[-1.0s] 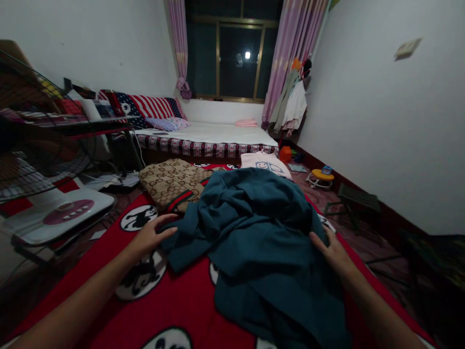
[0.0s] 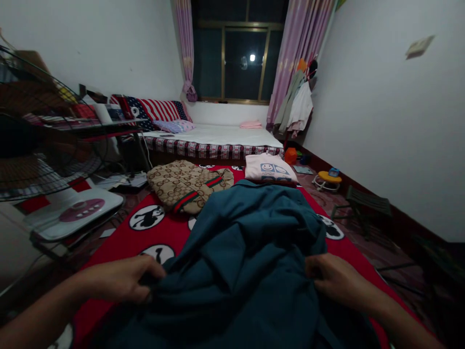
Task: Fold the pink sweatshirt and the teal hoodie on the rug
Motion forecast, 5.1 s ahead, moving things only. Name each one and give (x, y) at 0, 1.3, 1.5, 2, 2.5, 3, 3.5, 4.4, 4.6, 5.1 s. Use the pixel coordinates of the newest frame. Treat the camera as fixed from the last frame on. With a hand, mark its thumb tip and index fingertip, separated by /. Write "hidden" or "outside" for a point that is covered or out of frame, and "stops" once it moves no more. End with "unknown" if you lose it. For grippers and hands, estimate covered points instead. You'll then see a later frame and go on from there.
teal hoodie: (251, 267) (250, 234) (250, 234) (250, 234) (250, 254) (257, 261) (249, 256) (240, 271) (242, 276) (244, 275)
brown patterned garment: (187, 186) (183, 170) (186, 176) (187, 171) (177, 178) stops
right hand: (316, 273)/(309, 273) (271, 230)/(268, 234) (270, 231)/(268, 234) (271, 230)/(268, 232) (284, 227)/(278, 226) (300, 214)/(310, 207) (313, 193)/(308, 185) (327, 243)/(317, 230) (327, 263)/(325, 256) (333, 296)/(325, 296)

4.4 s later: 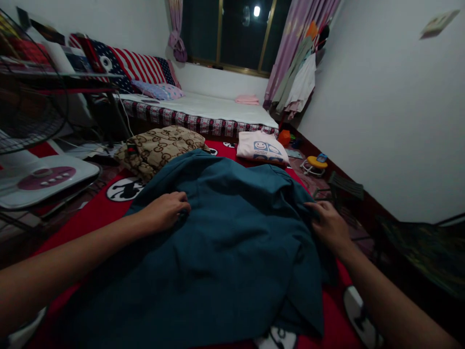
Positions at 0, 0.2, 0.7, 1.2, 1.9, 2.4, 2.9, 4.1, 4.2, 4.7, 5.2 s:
teal hoodie: (225, 242) (227, 247) (229, 246) (232, 234) (224, 209) (224, 209) (224, 209) (229, 250) (227, 255) (228, 257) (230, 242)
brown patterned garment: (156, 149) (156, 149) (156, 149) (156, 149) (156, 149) (166, 140) (163, 139) (162, 146) stops
left hand: (179, 216)/(191, 217) (189, 238)/(198, 236) (185, 245)/(189, 246) (175, 268)/(184, 271) (174, 168)/(189, 156) (186, 144)/(192, 141) (199, 152)/(195, 147) (152, 221)/(167, 226) (152, 231)/(171, 227) (179, 235)/(189, 225) (173, 170)/(177, 171)
right hand: (308, 220)/(301, 209) (307, 236)/(305, 231) (307, 263)/(300, 263) (309, 251)/(303, 252) (255, 201)/(248, 193) (255, 200)/(248, 193) (255, 200)/(248, 192) (309, 233)/(297, 231) (316, 228)/(308, 224) (297, 230)/(290, 223) (333, 191)/(332, 192)

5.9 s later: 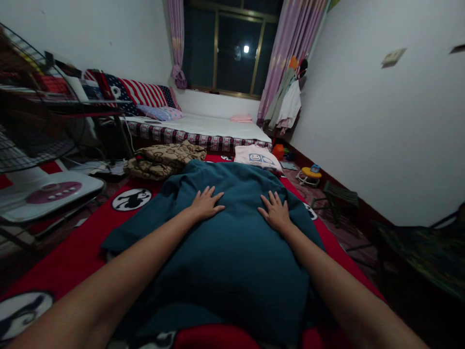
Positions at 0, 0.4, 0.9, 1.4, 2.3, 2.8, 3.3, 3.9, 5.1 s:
teal hoodie: (236, 242) (232, 239) (232, 239) (232, 239) (235, 236) (237, 233) (231, 226) (223, 229) (220, 228)
left hand: (225, 207)/(223, 194) (221, 206)/(220, 196) (219, 205)/(219, 196) (219, 205)/(219, 196) (240, 196)/(237, 192) (251, 207)/(250, 199) (241, 195)/(238, 188) (220, 184)/(213, 174) (185, 164)/(192, 166)
right hand: (259, 207)/(261, 195) (261, 206)/(263, 197) (262, 206)/(263, 197) (262, 206)/(263, 197) (268, 202)/(265, 202) (286, 192)/(287, 188) (265, 178)/(268, 172) (229, 198)/(230, 189) (222, 197)/(220, 186)

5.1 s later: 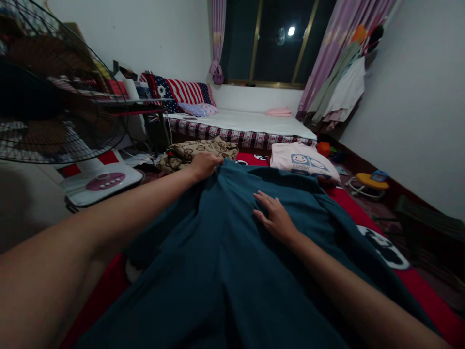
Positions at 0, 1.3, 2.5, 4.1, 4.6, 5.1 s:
teal hoodie: (251, 252) (251, 257) (255, 275) (260, 277) (279, 343) (260, 269)
left hand: (215, 165)/(222, 167) (247, 212)/(253, 195) outside/(161, 314) (109, 172)/(110, 175) (328, 252)/(344, 222) (219, 208)/(217, 193)
right hand: (255, 210)/(253, 195) (257, 213)/(254, 192) outside (241, 277)/(237, 256) (247, 273)/(243, 264) (283, 224)/(282, 213)

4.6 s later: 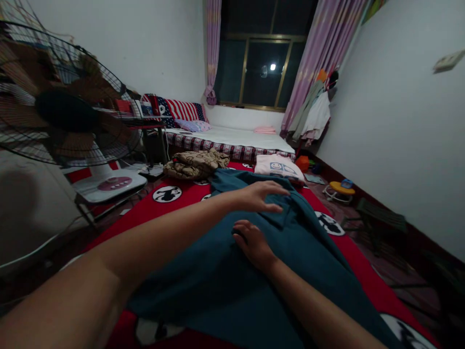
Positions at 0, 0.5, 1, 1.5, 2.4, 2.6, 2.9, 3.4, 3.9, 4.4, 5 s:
teal hoodie: (251, 252) (245, 240) (247, 235) (242, 237) (259, 228) (263, 231) (268, 228) (262, 224) (264, 228) (264, 225) (262, 222)
left hand: (278, 207)/(287, 192) (215, 200)/(213, 189) (215, 202)/(215, 194) (213, 207)/(213, 197) (234, 251)/(242, 242) (241, 278)/(251, 267) (256, 262)/(257, 260) (240, 215)/(242, 205) (233, 184)/(230, 186) (221, 178)/(221, 175) (239, 195)/(240, 193)
right hand: (235, 235)/(232, 231) (261, 208)/(260, 201) (278, 199)/(278, 198) (232, 188)/(241, 175) (257, 169)/(262, 172) (264, 182)/(269, 183) (272, 187)/(272, 184) (245, 167)/(250, 158) (251, 183)/(251, 187) (262, 181)/(261, 183) (251, 178)/(254, 177)

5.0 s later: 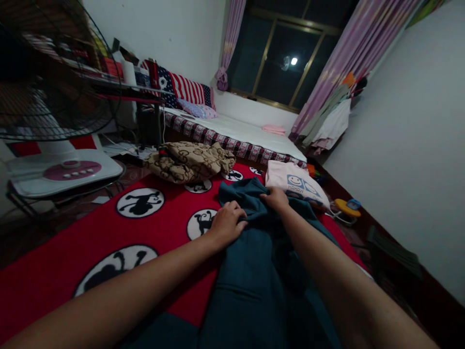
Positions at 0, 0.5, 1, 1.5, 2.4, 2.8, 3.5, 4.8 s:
teal hoodie: (272, 267) (275, 267) (268, 276) (276, 323) hidden outside (284, 294) (287, 297)
left hand: (246, 220)/(247, 218) (255, 222)/(253, 211) (228, 207)/(228, 199) (223, 241)/(230, 228) unknown
right hand: (261, 193)/(266, 192) (287, 169)/(290, 176) (250, 201)/(249, 189) (268, 309)/(241, 289) unknown

